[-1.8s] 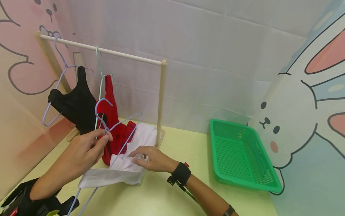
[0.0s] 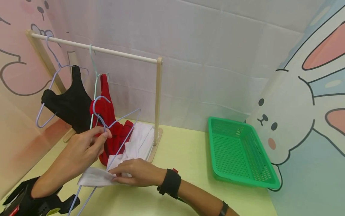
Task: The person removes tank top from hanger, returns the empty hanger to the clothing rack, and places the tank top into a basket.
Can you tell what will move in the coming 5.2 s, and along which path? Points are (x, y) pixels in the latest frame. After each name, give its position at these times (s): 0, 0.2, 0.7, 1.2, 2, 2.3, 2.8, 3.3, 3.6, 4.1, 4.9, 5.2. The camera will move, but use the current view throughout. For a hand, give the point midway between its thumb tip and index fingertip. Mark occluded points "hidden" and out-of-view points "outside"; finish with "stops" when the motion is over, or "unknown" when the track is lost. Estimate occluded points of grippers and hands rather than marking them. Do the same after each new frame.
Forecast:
lavender wire hanger: (108, 143) (108, 143) (111, 141) (110, 140) (111, 139) (111, 138) (111, 134) stops
white tank top: (129, 153) (130, 153) (129, 153) (129, 154) (128, 156) (128, 157) (129, 159) (128, 161) (129, 161) (130, 161) (131, 155) (131, 155)
left hand: (109, 137) (109, 137) (110, 137) (110, 134) (111, 133) (110, 133) (110, 129) (111, 127) (112, 128) (111, 128) (110, 126) (110, 125)
right hand: (112, 179) (111, 180) (112, 180) (111, 185) (108, 190) (109, 194) (109, 199) (108, 200) (110, 197) (114, 190) (121, 177) (130, 160)

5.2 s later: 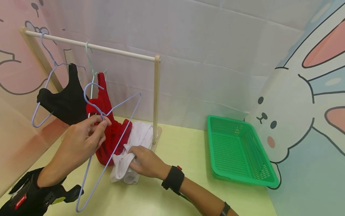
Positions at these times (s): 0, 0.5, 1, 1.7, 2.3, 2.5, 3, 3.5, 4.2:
lavender wire hanger: (107, 133) (107, 132) (106, 131) (107, 128) (105, 123) (105, 122) (106, 117) (108, 113) (110, 110)
left hand: (108, 125) (107, 123) (107, 122) (108, 119) (106, 113) (106, 112) (106, 108) (108, 105) (111, 101)
right hand: (129, 159) (135, 153) (132, 157) (124, 163) (122, 163) (122, 164) (120, 167) (122, 169) (124, 168)

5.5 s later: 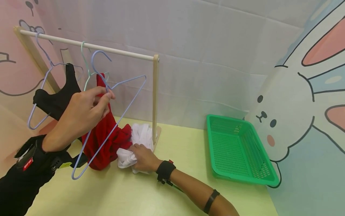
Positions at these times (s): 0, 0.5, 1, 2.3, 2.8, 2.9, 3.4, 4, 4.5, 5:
lavender wire hanger: (109, 107) (110, 107) (109, 107) (110, 104) (111, 103) (112, 102) (115, 101) (118, 99) (122, 97) (122, 94)
white tank top: (136, 148) (134, 147) (133, 146) (134, 143) (135, 142) (135, 141) (138, 140) (141, 140) (143, 141) (149, 139)
left hand: (111, 98) (110, 97) (109, 97) (110, 93) (112, 91) (114, 92) (116, 90) (120, 88) (126, 87) (126, 85)
right hand: (131, 159) (130, 157) (131, 153) (135, 142) (134, 140) (134, 141) (139, 137) (142, 136) (145, 133) (151, 130)

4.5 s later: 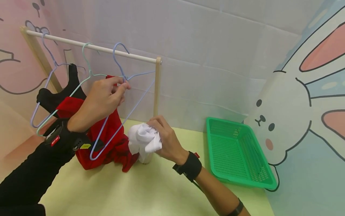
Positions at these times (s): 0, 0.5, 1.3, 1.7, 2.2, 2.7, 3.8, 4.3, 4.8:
white tank top: (144, 141) (149, 139) (157, 137) (164, 138) (171, 134) (179, 128) (193, 116) (200, 110) (209, 105)
right hand: (146, 133) (152, 130) (163, 124) (168, 120) (176, 113) (186, 105) (202, 91) (210, 85) (221, 78)

